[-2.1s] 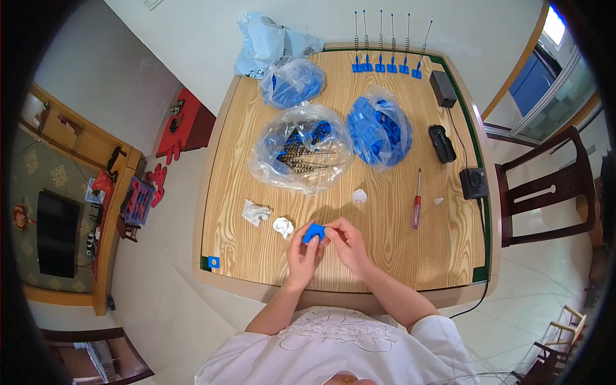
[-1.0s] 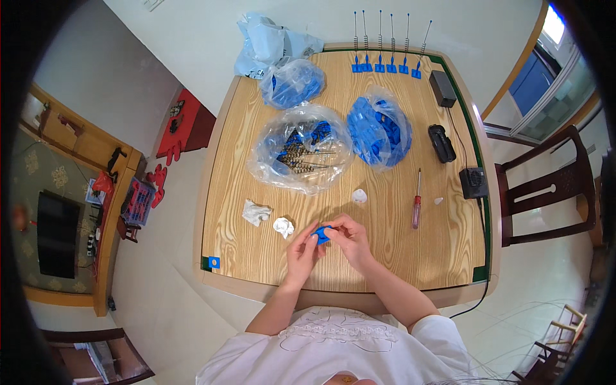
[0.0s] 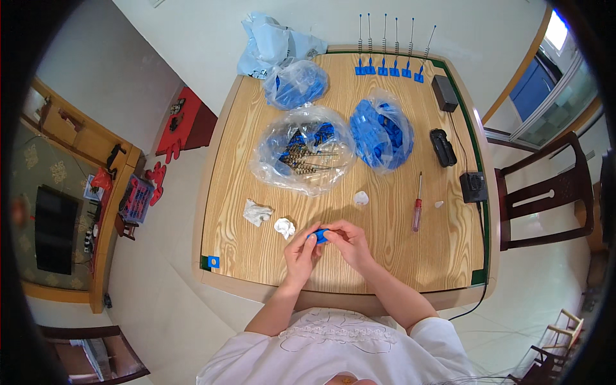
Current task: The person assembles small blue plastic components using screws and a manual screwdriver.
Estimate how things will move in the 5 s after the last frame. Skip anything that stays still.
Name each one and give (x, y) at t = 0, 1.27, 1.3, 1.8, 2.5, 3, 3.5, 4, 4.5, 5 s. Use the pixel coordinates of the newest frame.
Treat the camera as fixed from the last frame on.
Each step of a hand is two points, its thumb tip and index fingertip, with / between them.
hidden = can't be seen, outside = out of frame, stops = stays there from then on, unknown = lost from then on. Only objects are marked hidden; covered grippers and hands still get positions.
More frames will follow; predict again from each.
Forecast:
right hand: (327, 234)/(324, 229) (322, 237)/(320, 230) (322, 237)/(320, 229) (324, 236)/(323, 225) (322, 239)/(326, 220) (319, 244)/(321, 219) (317, 246)/(319, 224) (322, 239)/(321, 221) stops

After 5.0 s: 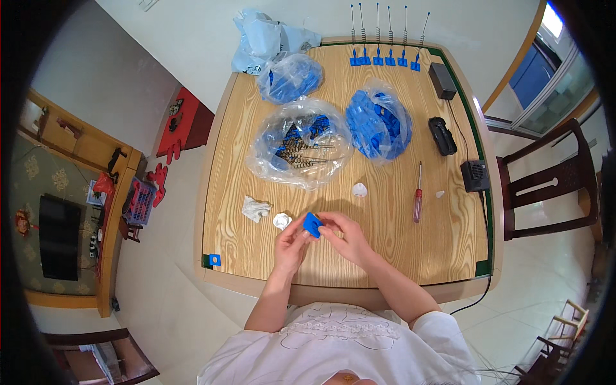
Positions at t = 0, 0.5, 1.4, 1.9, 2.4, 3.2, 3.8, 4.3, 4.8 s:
blue square plastic base: (313, 224) (315, 224) (308, 233) (310, 230) (302, 239) (328, 230) (323, 231) stops
left hand: (309, 233)/(308, 215) (312, 232)/(311, 215) (304, 237)/(303, 226) (305, 241)/(301, 226) (293, 232)/(301, 216) (325, 226)/(326, 210) (296, 152)/(296, 149) (309, 146)/(307, 144) (309, 141)/(309, 139)
right hand: (322, 231)/(320, 215) (322, 230)/(324, 219) (318, 236)/(316, 228) (320, 237)/(316, 227) (312, 250)/(307, 237) (332, 232)/(329, 223) (328, 156)/(328, 154) (329, 152)/(331, 149) (315, 144)/(315, 140)

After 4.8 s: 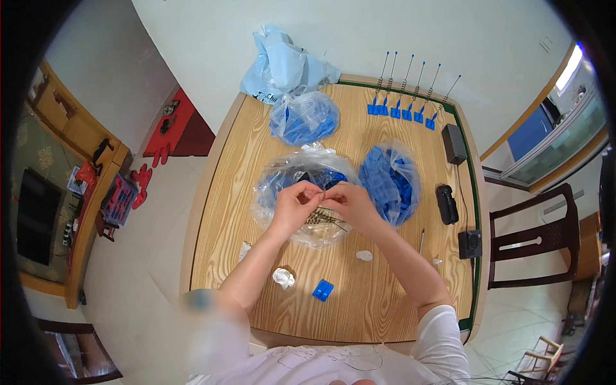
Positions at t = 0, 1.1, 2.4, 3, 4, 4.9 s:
small metal screw: (323, 194) (336, 285) (339, 277) (340, 278) (338, 279) (335, 289)
left hand: (320, 198)/(319, 196) (278, 197)/(280, 196) (308, 284)/(309, 276) (308, 284)/(308, 280) (315, 287)/(314, 283) (312, 288)/(306, 275)
right hand: (326, 203)/(325, 198) (343, 287)/(344, 284) (345, 281)/(346, 277) (345, 282)/(345, 278) (344, 283)/(344, 279) (339, 293)/(341, 288)

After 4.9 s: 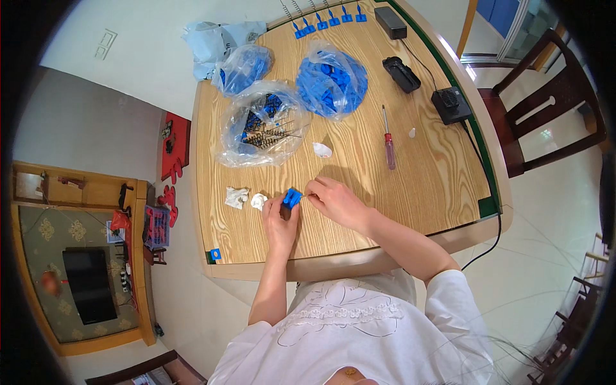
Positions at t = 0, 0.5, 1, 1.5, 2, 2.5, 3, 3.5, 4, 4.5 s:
small blue plastic stem: hidden (276, 200) (277, 196) (280, 195) (284, 196) (284, 195) (285, 195) (286, 191) stops
left hand: (295, 207)/(285, 195) (287, 207)/(285, 200) (288, 207)/(283, 198) (293, 206)/(285, 196) (287, 204)/(289, 192) (289, 207)/(290, 192) (284, 201)/(288, 196) (289, 195)/(290, 193) stops

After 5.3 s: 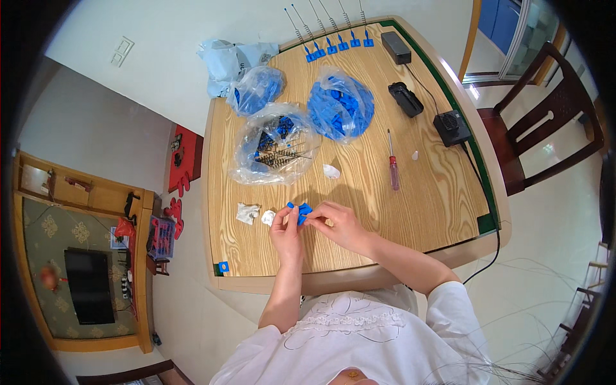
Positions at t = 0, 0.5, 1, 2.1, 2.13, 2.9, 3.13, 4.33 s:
blue square plastic base: (304, 213) (308, 213) (315, 224) (324, 217) (323, 217) (320, 218) (322, 212) (313, 198)
small blue plastic stem: (291, 206) (299, 212) (308, 222) (320, 223) (319, 223) hidden hidden hidden
red-handled screwdriver: (393, 164) (393, 164) (393, 164) (393, 164) (393, 164) (393, 164) (393, 164) (350, 231)
left hand: (293, 210)/(293, 208) (303, 216)/(299, 212) (307, 228)/(304, 220) (317, 214)/(318, 208) (316, 214)/(317, 207) (320, 224)/(316, 205) (323, 223)/(318, 200) (315, 207)/(309, 190)
right hand: (312, 222)/(313, 217) (312, 225)/(313, 215) (317, 230)/(313, 217) (333, 222)/(325, 208) (333, 221)/(324, 208) (332, 221)/(329, 209) (332, 218)/(329, 204) (357, 239)/(356, 227)

